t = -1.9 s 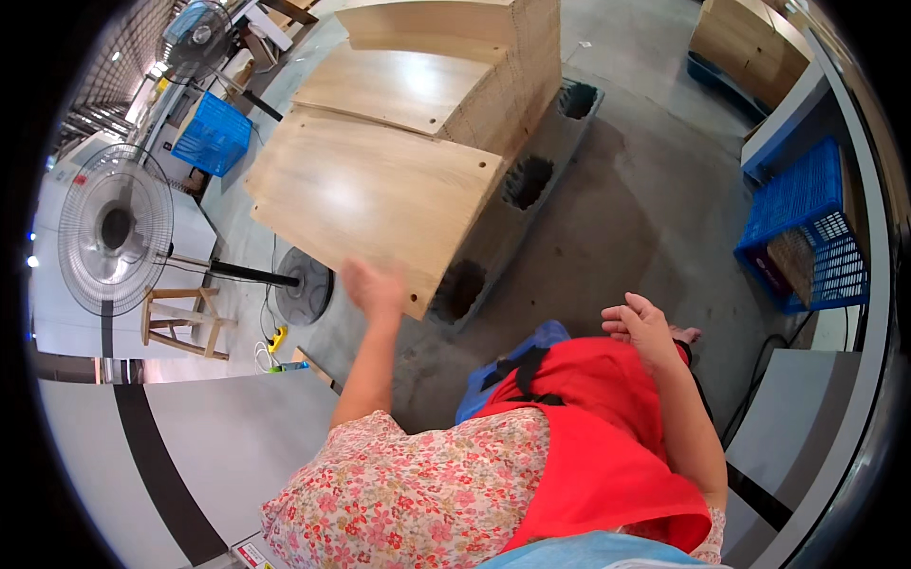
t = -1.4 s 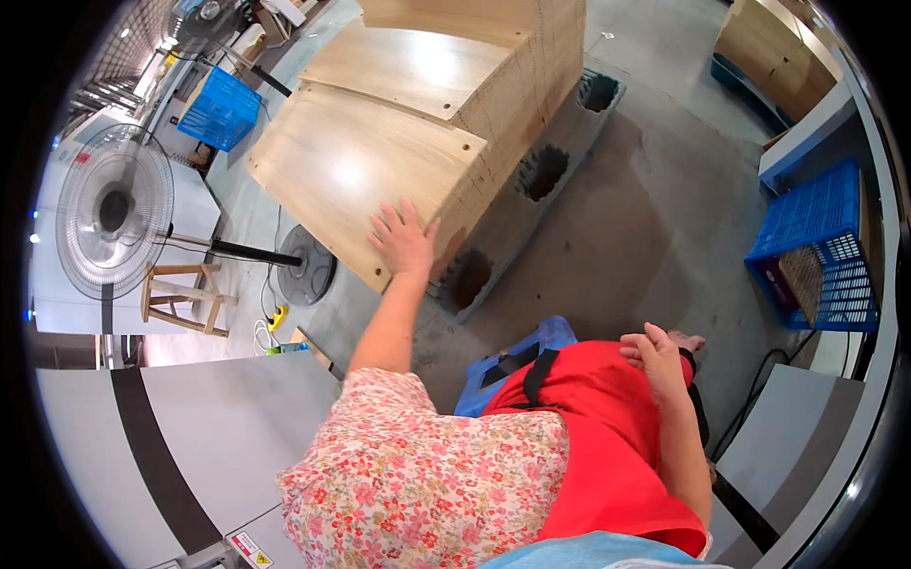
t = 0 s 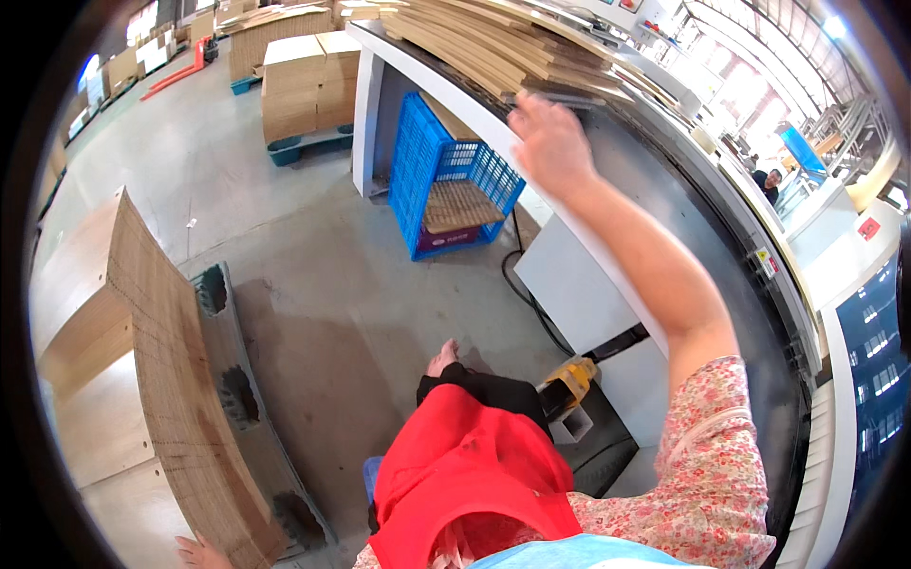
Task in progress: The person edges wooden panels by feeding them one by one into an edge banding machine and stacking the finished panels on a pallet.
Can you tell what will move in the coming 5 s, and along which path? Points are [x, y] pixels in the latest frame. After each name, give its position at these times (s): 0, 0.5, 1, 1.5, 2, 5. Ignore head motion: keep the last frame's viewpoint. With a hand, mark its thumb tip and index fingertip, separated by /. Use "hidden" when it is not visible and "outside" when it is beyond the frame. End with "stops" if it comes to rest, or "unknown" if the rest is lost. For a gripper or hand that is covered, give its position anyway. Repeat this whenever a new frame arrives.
light wooden panel: [505, 24] [496, 8] [614, 49] [783, 270] [785, 347] hidden
left hand: [197, 543]/[171, 536] [250, 493]/[227, 489] [389, 223]/[396, 225] [653, 212]/[650, 209] [685, 347]/[665, 389] [738, 306]/[742, 264]
right hand: [513, 144]/[510, 115] [585, 53]/[584, 51] [698, 168]/[694, 155] [753, 427]/[756, 424] [715, 437]/[725, 415] unknown

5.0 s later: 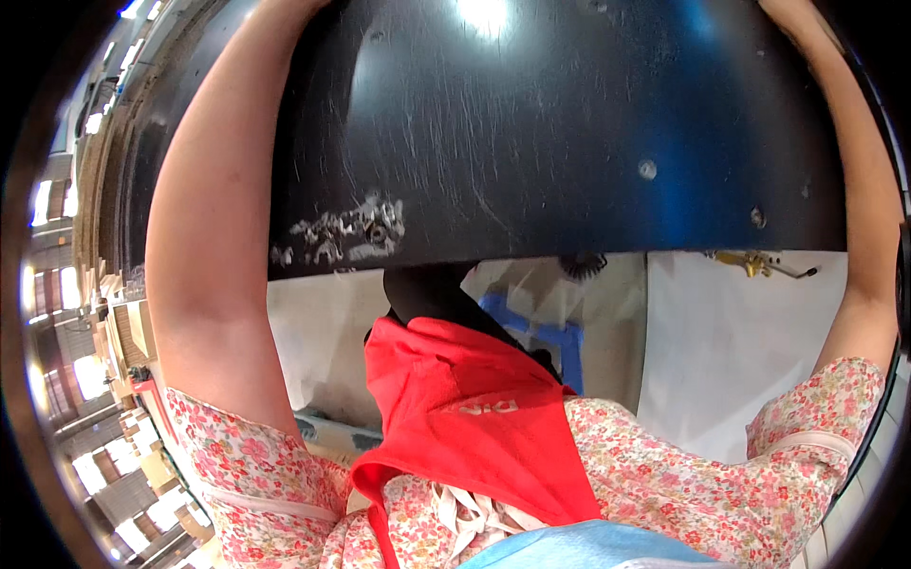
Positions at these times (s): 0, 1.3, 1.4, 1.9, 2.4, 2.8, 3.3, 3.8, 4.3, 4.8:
left hand: outside [242, 120]/[231, 101] [220, 132]/[211, 121] [150, 258]/[181, 234] unknown

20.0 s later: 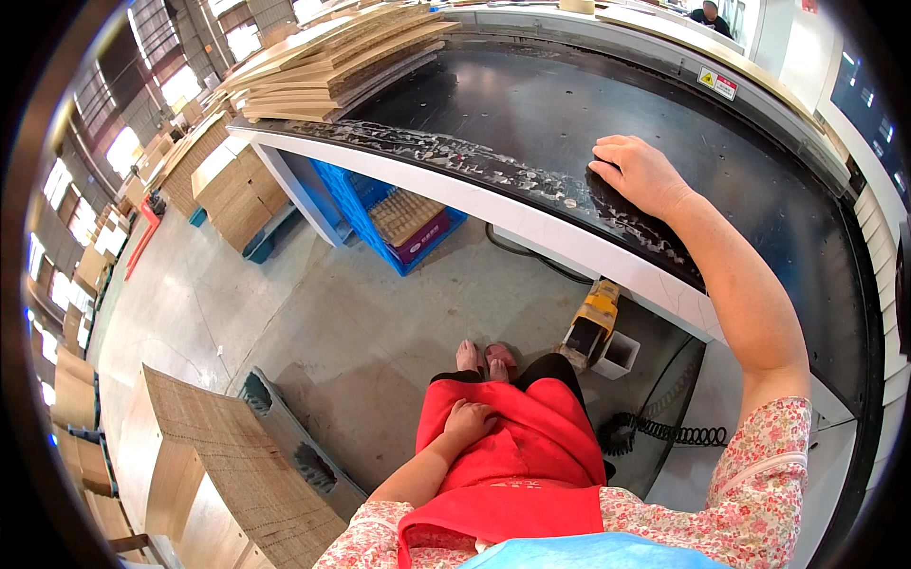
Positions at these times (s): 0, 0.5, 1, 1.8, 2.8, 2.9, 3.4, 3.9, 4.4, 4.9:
light wooden panel: hidden hidden hidden [696, 118] [626, 183] [615, 193] [588, 220] [493, 266] [246, 444] [289, 561]
left hand: [495, 421]/[491, 412] [493, 421]/[490, 412] [494, 420]/[491, 411] [490, 419]/[488, 410] [533, 320]/[535, 297] [531, 285]/[535, 257] [512, 272]/[515, 249] [433, 339]/[452, 324] [262, 522]/[264, 497] outside
right hand: [594, 165]/[597, 155] [593, 164]/[596, 156] [593, 165]/[597, 156] [626, 152]/[633, 143] [647, 287]/[633, 254] [636, 318]/[623, 283] [794, 322]/[809, 295] [784, 299]/[785, 270] [515, 267]/[496, 254] [311, 452]/[306, 447]

